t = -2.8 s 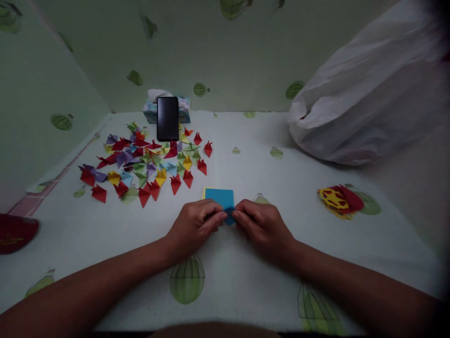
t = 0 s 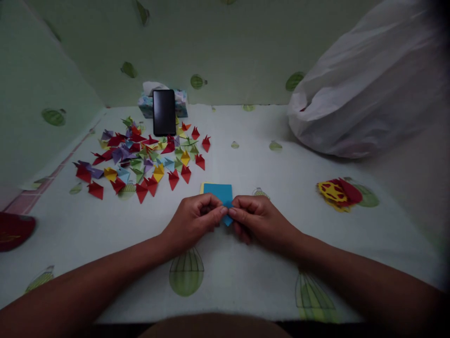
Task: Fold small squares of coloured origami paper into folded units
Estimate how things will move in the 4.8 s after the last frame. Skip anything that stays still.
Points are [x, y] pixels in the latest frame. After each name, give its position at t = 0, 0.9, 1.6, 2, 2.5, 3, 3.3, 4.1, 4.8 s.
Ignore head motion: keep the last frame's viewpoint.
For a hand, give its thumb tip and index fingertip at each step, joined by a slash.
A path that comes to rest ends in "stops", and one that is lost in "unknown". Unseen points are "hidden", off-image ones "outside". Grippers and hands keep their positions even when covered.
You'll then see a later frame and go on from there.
folded blue origami paper: [229, 213] [227, 214] [227, 207] [226, 211] [226, 214] [227, 202] [228, 200] [224, 202] [227, 209]
left hand: [227, 210]/[221, 219] [229, 210]/[221, 219] [224, 206]/[220, 211] [225, 208]/[221, 216] [226, 211]/[225, 213] [223, 203]/[219, 196] [224, 207]/[222, 194] [220, 203]/[217, 198] [227, 210]/[224, 210]
right hand: [225, 211]/[238, 224] [225, 211]/[235, 223] [224, 213]/[234, 222] [229, 208]/[234, 223] [227, 211]/[231, 216] [232, 200]/[237, 211] [234, 195]/[237, 208] [229, 203]/[231, 210] [229, 208]/[234, 215]

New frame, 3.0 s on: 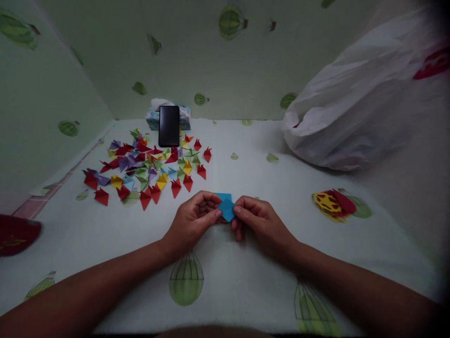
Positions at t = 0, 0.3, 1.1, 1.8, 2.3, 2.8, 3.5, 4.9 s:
left hand: [223, 211]/[219, 204] [224, 215]/[222, 202] [220, 211]/[218, 206] [227, 218]/[224, 218] [223, 216]/[224, 213] [223, 217]/[228, 212] [227, 217]/[219, 226] [224, 209]/[219, 207]
right hand: [232, 208]/[236, 219] [234, 203]/[237, 216] [229, 211]/[231, 217] [229, 216]/[234, 222] [230, 217]/[229, 217] [231, 216]/[228, 215] [228, 215]/[238, 224] [230, 210]/[234, 217]

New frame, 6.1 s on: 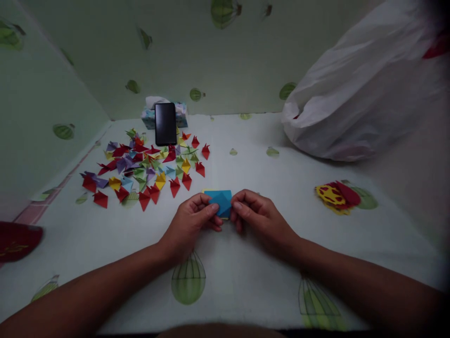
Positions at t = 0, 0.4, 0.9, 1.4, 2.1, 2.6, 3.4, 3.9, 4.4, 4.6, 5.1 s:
folded blue origami paper: [220, 205] [225, 212] [223, 212] [224, 214] [226, 216] [227, 219] [227, 219] [225, 217] [223, 217] stops
left hand: [222, 204]/[216, 207] [226, 211]/[222, 213] [228, 216]/[222, 213] [228, 219]/[227, 213] [226, 217]/[223, 220] [227, 221]/[221, 224] [228, 222]/[222, 226] [227, 216]/[220, 221] [225, 213]/[218, 219] [224, 210]/[217, 217] [223, 209]/[218, 216]
right hand: [231, 205]/[233, 211] [229, 214]/[233, 218] [227, 215]/[234, 218] [227, 215]/[233, 218] [227, 215]/[230, 221] [226, 215]/[230, 223] [228, 216]/[235, 225] [223, 221]/[233, 229] [223, 221]/[233, 231] [226, 216]/[232, 231] [228, 212]/[233, 231]

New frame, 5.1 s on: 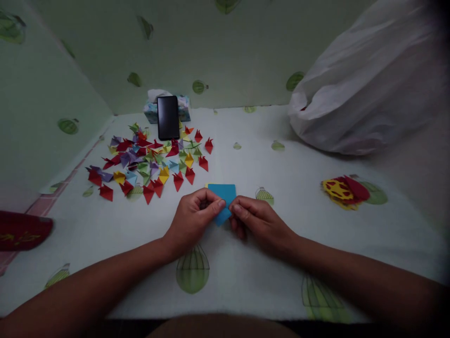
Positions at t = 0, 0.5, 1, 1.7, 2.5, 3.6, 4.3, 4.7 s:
folded blue origami paper: [224, 212] [227, 202] [229, 205] [229, 205] [231, 205] [232, 214] stops
left hand: [227, 202]/[221, 209] [233, 208]/[227, 212] [230, 205]/[222, 212] [228, 206]/[225, 200] [229, 204]/[224, 204] [234, 212]/[227, 212] [229, 208]/[231, 210] [231, 205]/[230, 211]
right hand: [232, 205]/[236, 224] [234, 204]/[239, 217] [232, 205]/[238, 213] [231, 205]/[236, 208] [233, 205]/[236, 199] [234, 211]/[235, 211] stops

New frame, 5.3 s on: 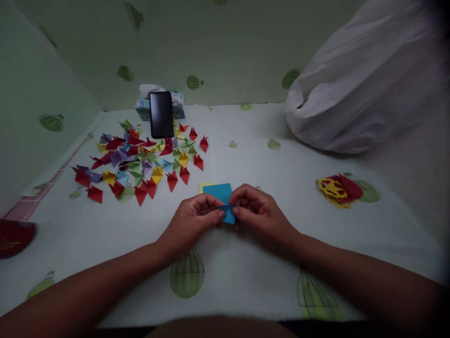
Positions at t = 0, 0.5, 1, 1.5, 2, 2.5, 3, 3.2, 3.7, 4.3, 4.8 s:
left hand: [230, 212]/[224, 210] [229, 211]/[224, 209] [223, 206]/[227, 208] [227, 206]/[224, 214] [229, 209]/[225, 215] [228, 207]/[224, 214] [228, 208]/[222, 212] [227, 207]/[222, 213] [227, 211]/[223, 215] [225, 210]/[221, 215] [228, 206]/[222, 211]

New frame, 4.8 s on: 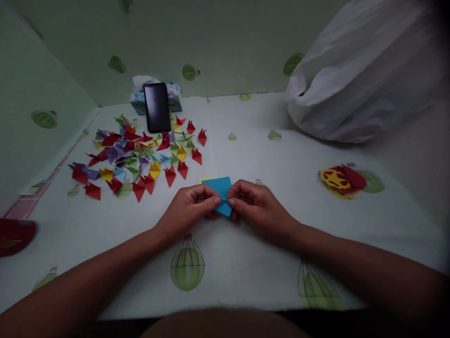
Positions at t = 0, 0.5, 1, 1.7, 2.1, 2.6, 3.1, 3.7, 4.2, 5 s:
folded blue origami paper: [224, 207] [224, 207] [225, 208] [226, 207] [223, 205] [224, 207] [225, 202] [228, 196] [226, 196] [224, 198]
left hand: [227, 199]/[220, 205] [226, 201]/[221, 205] [227, 200]/[225, 208] [226, 204]/[224, 206] [223, 201]/[218, 203] [225, 202]/[222, 205] [224, 196]/[224, 195] [227, 204]/[225, 204] [227, 207]/[223, 199] [222, 198]/[217, 201]
right hand: [228, 202]/[232, 204] [226, 201]/[230, 205] [227, 202]/[231, 208] [227, 201]/[230, 207] [226, 199]/[228, 204] [226, 202]/[230, 206] [228, 197]/[235, 201] [231, 191]/[234, 197] [230, 192]/[235, 197] [226, 197]/[234, 201]

